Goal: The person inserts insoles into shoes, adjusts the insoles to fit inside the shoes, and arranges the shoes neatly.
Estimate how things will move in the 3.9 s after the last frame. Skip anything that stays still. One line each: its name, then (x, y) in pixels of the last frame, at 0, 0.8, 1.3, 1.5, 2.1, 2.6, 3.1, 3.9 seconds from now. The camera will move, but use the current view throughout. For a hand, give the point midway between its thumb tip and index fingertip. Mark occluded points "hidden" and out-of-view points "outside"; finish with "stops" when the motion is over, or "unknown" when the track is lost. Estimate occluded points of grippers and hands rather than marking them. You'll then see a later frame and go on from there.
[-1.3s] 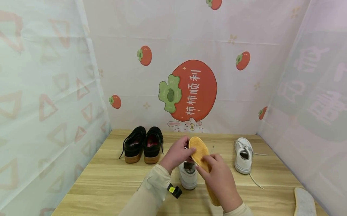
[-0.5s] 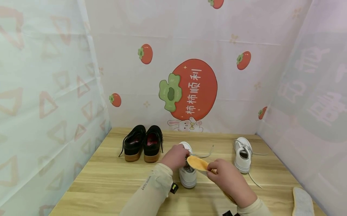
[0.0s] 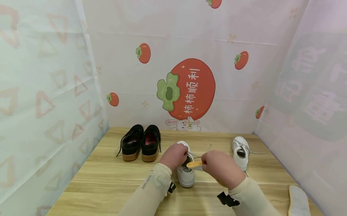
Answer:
yellow insole with white underside: (200, 164) (192, 165) (187, 165) (186, 165) stops
right hand: (202, 170) (186, 166) (188, 173) (188, 170) (185, 167) (186, 171) (181, 166) (185, 176)

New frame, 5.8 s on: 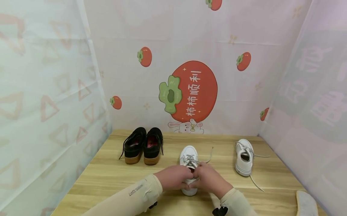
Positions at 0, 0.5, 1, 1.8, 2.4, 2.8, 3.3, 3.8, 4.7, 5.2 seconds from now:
white sneaker: (189, 167) (188, 166) (189, 166) (186, 164) (187, 167) (180, 154) (171, 145) (171, 143) stops
left hand: (187, 188) (186, 186) (185, 188) (188, 184) (184, 177) (177, 168) (170, 156) (170, 153) (168, 153) (178, 154)
right hand: (189, 188) (189, 187) (188, 188) (185, 176) (184, 176) (177, 163) (170, 153) (171, 152) (188, 179) (189, 186)

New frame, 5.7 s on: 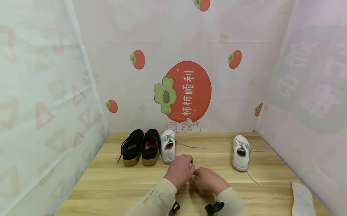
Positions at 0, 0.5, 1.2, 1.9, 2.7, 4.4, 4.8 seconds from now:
white sneaker: (241, 153) (239, 150) (222, 155) (195, 169) (191, 173) (188, 172) (188, 172)
left hand: (190, 166) (190, 167) (190, 168) (191, 165) (187, 166) (183, 165) (183, 169)

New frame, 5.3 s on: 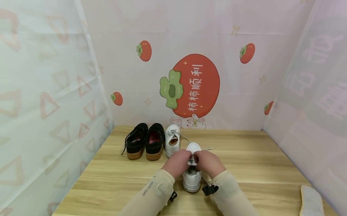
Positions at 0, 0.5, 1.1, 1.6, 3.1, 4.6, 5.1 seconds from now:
right hand: (196, 166) (192, 158) (189, 157) (192, 157) (189, 160) (199, 161) unknown

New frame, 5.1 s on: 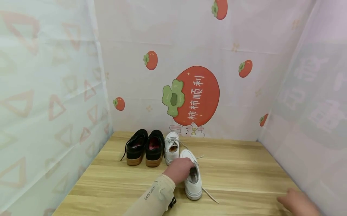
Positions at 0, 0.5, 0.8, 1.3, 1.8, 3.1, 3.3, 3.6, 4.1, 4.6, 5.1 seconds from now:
yellow insole with white underside: hidden hidden hidden (260, 190) (219, 178) (209, 178) (208, 176) (212, 174) (215, 186) (198, 188) (215, 162)
left hand: (187, 171) (187, 172) (188, 172) (189, 172) (202, 164) (195, 150) (197, 155) (190, 150) (188, 172) (188, 169) (191, 165)

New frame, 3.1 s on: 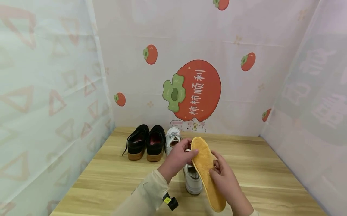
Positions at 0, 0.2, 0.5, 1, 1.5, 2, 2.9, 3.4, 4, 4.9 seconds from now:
white sneaker: (192, 178) (192, 178) (192, 178) (193, 174) (190, 173) (193, 171) (195, 175) (193, 175) stops
yellow insole with white underside: (208, 174) (207, 172) (212, 170) (214, 181) (197, 183) (214, 157) (195, 166) (196, 171) (192, 167) (193, 169)
left hand: (195, 145) (197, 151) (190, 146) (189, 167) (188, 165) (191, 161) (192, 164) stops
right hand: (208, 160) (199, 166) (205, 170) (211, 177) (192, 186) (211, 166) (201, 171) (200, 180) (193, 168) (191, 170)

